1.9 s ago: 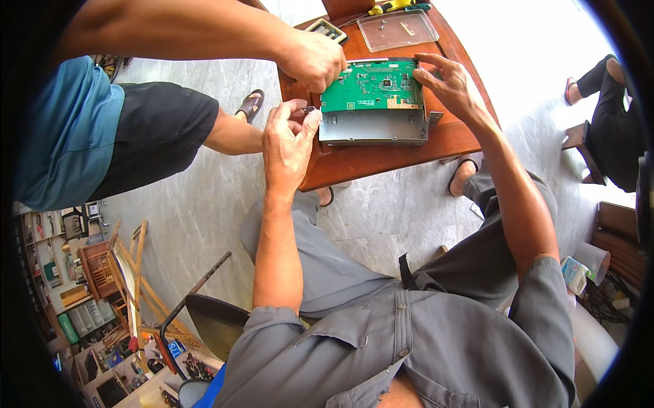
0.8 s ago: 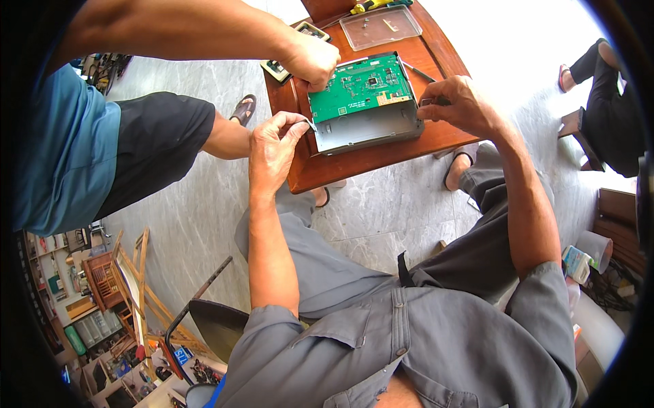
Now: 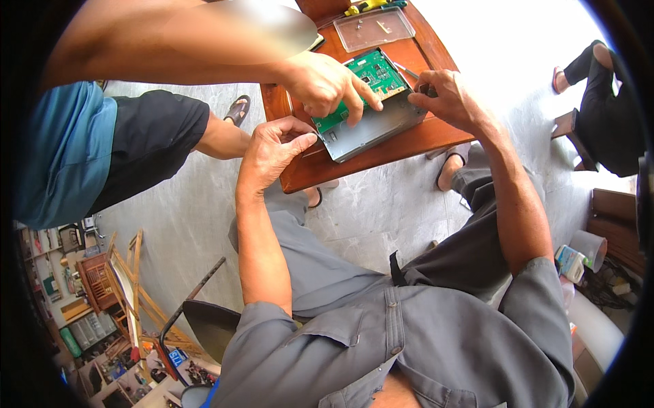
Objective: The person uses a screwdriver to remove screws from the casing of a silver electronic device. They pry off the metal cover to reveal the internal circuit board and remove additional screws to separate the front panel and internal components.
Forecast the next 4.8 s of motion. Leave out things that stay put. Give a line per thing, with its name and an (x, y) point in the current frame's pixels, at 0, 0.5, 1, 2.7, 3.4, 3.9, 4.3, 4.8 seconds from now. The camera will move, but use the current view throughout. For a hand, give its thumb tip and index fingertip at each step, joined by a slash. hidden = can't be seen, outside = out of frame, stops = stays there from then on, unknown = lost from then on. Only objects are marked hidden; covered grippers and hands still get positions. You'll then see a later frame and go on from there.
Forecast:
silver electronic device with green circuit board: (368, 106) (370, 82) (348, 66) (346, 79) (348, 76) (345, 78) (346, 85) (339, 78)
left hand: (315, 138)/(314, 136) (310, 120)/(306, 112) (315, 125)/(294, 101) (312, 88)/(288, 64) (329, 96)/(299, 66) (333, 93)/(303, 67) (333, 95)/(304, 67) (324, 88)/(297, 60)
right hand: (414, 98)/(423, 93) (412, 95)/(417, 91) (399, 101)/(397, 82) (392, 79)/(388, 51) (394, 77)/(391, 46) (387, 67)/(386, 45) (388, 49)/(394, 58) (390, 51)/(390, 42)

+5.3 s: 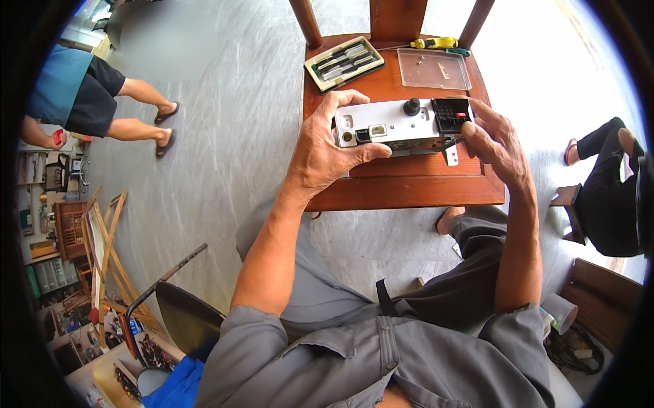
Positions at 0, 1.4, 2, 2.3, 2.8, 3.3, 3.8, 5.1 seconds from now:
silver electronic device with green circuit board: (403, 125) (406, 127) (428, 131) (430, 128) (434, 127) (426, 130) (432, 127) (423, 119)
left hand: (395, 155)/(366, 103) (385, 143)/(374, 92) (406, 128)/(397, 92) (411, 127)/(384, 78) (411, 123)/(385, 82) (407, 118)/(384, 85) (408, 119)/(385, 88) (379, 159)/(330, 101)
right hand: (462, 126)/(456, 102) (447, 137)/(447, 105) (491, 124)/(472, 107) (491, 98)/(480, 100) (478, 100)/(480, 110) unknown

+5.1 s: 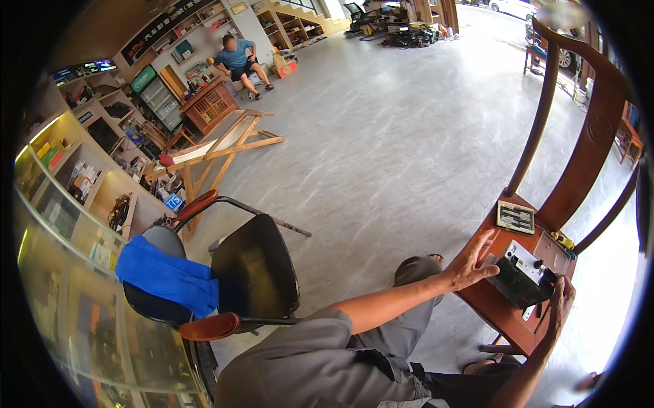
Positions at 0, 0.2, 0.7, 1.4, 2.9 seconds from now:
left hand: (499, 273)/(493, 229) (484, 280)/(479, 243) (482, 277)/(479, 247) (513, 262)/(506, 216) (508, 287)/(516, 250)
right hand: (561, 276)/(554, 282) (563, 278)/(558, 272) (543, 294)/(560, 270) (539, 293)/(553, 275) (529, 302)/(552, 278)

